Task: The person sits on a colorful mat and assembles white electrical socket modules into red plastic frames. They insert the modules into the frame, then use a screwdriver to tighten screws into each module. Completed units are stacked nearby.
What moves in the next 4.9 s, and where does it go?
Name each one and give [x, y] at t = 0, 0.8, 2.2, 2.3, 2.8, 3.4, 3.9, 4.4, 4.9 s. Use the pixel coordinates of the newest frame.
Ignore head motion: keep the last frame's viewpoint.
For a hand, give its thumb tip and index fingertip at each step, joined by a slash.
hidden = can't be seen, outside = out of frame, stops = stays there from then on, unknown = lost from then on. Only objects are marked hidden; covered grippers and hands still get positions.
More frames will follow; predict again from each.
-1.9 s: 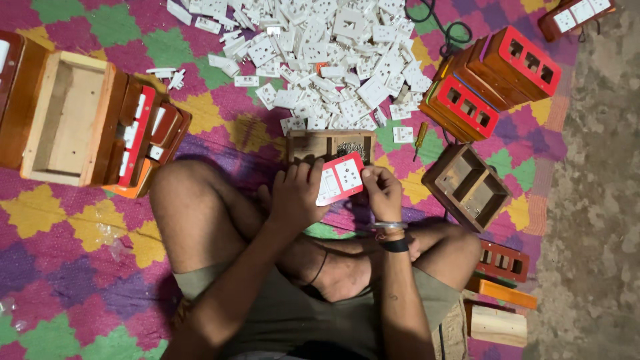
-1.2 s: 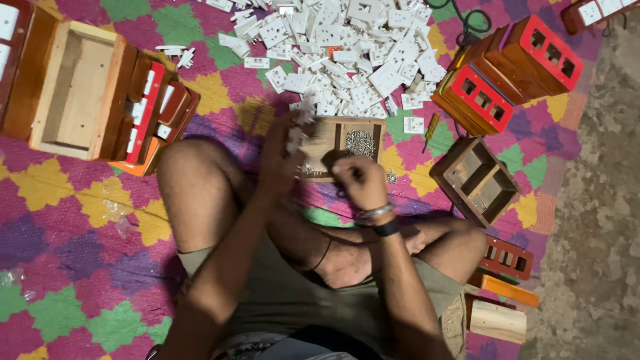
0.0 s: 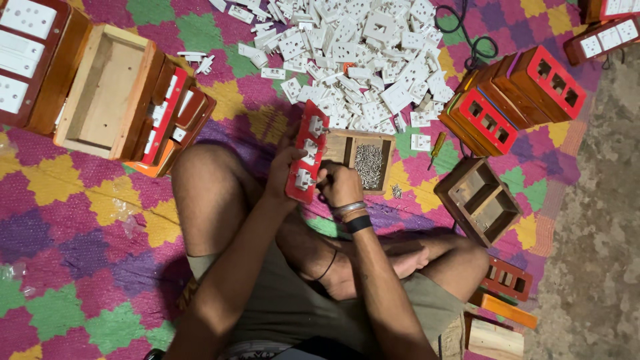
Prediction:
red faceplate with three white modules: [308, 152] [308, 156] [308, 161] [309, 162] [311, 160] [306, 165] [303, 165] [302, 162] [283, 142]
left hand: [302, 153]/[302, 123] [302, 158]/[308, 127] [293, 157]/[314, 142] [294, 157]/[313, 141] [296, 156]/[319, 143] [291, 158]/[309, 143] [289, 159]/[314, 142] [289, 156]/[309, 142] [272, 139]/[281, 120]
right hand: [321, 175]/[324, 175] [340, 148]/[340, 144] [329, 144]/[335, 143] [328, 147]/[336, 148] [336, 146]/[339, 138] [326, 157]/[331, 151] [325, 160]/[328, 147] [324, 157]/[328, 149] [311, 174]/[320, 168]

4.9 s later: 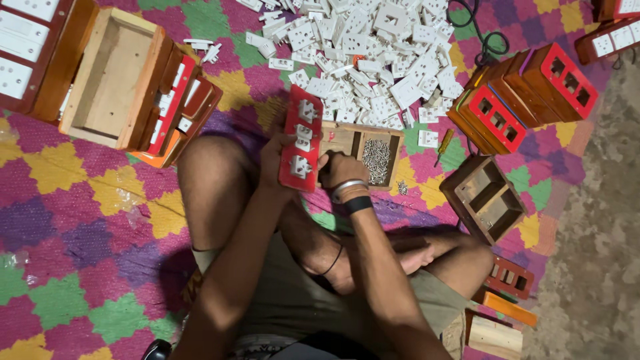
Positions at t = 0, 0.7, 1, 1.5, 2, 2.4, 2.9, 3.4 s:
red faceplate with three white modules: [301, 139] [312, 144] [331, 164] [332, 164] [326, 167] [322, 174] [326, 177] [332, 183]
left hand: [291, 136]/[299, 116] [301, 145]/[303, 114] [329, 168]/[337, 134] [332, 168]/[341, 134] [333, 174]/[335, 141] [324, 176]/[337, 145] [330, 183]/[341, 151] [346, 180]/[349, 158]
right hand: [325, 171]/[334, 165] [343, 151]/[343, 148] [360, 136]/[359, 133] [357, 138]/[355, 137] [351, 139]/[352, 136] [354, 139]/[358, 141] [360, 147]/[366, 151] [366, 153]/[378, 152]

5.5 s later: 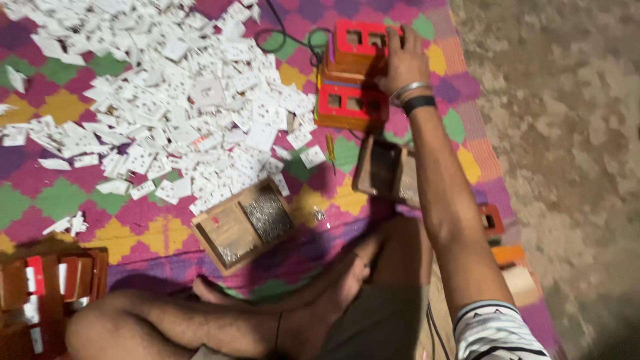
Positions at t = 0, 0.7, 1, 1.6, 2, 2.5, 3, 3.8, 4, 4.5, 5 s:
red three-slot frame: [370, 39] [324, 164] [253, 280] outside outside outside outside outside outside [178, 359] outside
orange-brown wooden box: [360, 61] [316, 163] [260, 256] [220, 349] outside outside outside outside stops
left hand: [90, 323]/[37, 326] [254, 290]/[214, 263] [262, 324]/[211, 289] outside outside outside outside outside outside outside outside
right hand: [380, 81]/[388, 32] [315, 172]/[337, 139] [275, 276]/[283, 260] outside/[213, 314] outside/[194, 334] outside/[183, 315] [214, 329]/[209, 301] [207, 341]/[189, 327] [235, 325]/[228, 324] [236, 311]/[231, 316] [235, 321]/[230, 331]

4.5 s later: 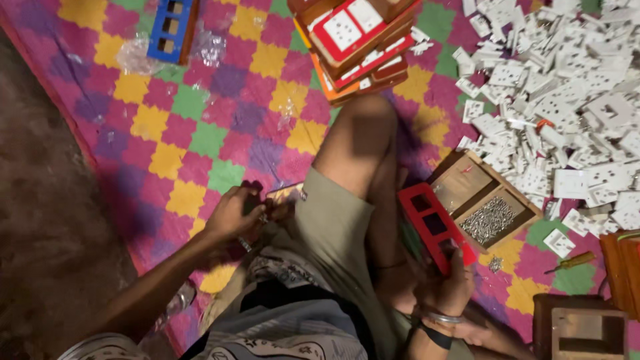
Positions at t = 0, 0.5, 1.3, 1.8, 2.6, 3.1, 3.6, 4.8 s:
red three-slot frame: [436, 228] [433, 233] [431, 231] [429, 224] [430, 222] [424, 216] stops
smartphone: [285, 196] hidden hidden [284, 188] [282, 179] [261, 170] stops
left hand: [265, 207]/[256, 189] [288, 202]/[292, 178] [291, 199]/[295, 178] [281, 196]/[290, 174] [271, 197]/[274, 168] [251, 169]/[260, 161] [248, 185]/[263, 164] [259, 183]/[252, 165]
right hand: [463, 253]/[451, 247] [458, 256]/[444, 252] [456, 254]/[444, 252] [452, 248]/[440, 246] [453, 245]/[443, 243] [445, 239]/[433, 238] [444, 239]/[433, 239] [444, 245]/[433, 244]

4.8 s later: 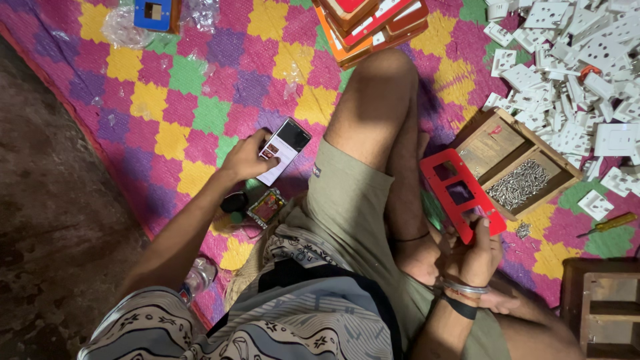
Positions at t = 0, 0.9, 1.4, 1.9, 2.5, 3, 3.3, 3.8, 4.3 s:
red three-slot frame: [462, 195] [463, 195] [463, 196] [463, 195] [458, 194] [458, 194] [459, 196] [497, 198] [517, 147]
smartphone: [281, 152] [283, 150] [285, 151] [288, 155] [288, 157] [300, 172] hidden hidden hidden
left hand: [277, 162]/[268, 143] [294, 149]/[268, 136] [294, 145]/[270, 137] [277, 147]/[281, 145] [277, 156]/[281, 162] [289, 183]/[296, 163] [288, 199]/[302, 172] [304, 162]/[304, 145] [507, 91]/[527, 112]
right hand: [487, 220]/[474, 219] [488, 219]/[475, 218] [489, 221]/[475, 219] [489, 219]/[475, 219] [483, 219]/[470, 218] [482, 219]/[472, 218] [483, 222]/[470, 220] [522, 235]/[513, 223] [578, 173]/[557, 165]

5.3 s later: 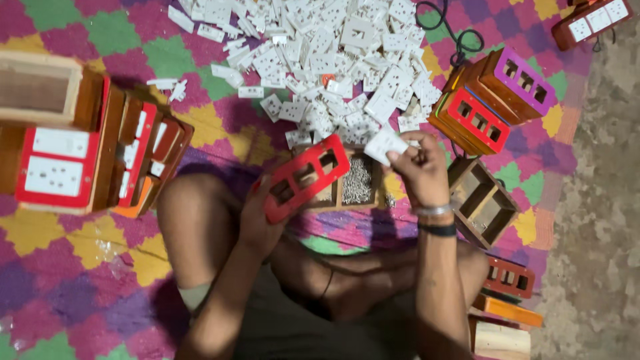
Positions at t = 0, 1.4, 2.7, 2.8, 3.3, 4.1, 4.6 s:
red three-slot frame: [305, 179] [295, 173] [348, 207] [349, 207] [312, 185] [355, 218] [358, 224]
white socket module: [385, 146] [277, 192] [327, 217] [327, 217] [295, 203] [330, 226] [333, 233]
left hand: [264, 178]/[286, 163] [272, 182]/[276, 169] [325, 203]/[336, 191] [327, 205]/[337, 191] [283, 186]/[294, 175] [322, 209]/[341, 198] [334, 221]/[350, 209]
right hand: [388, 154]/[395, 140] [354, 202]/[362, 193] [333, 233]/[332, 229] [332, 231]/[334, 231] [353, 207]/[363, 200] [342, 226]/[338, 218] [339, 221]/[346, 223]

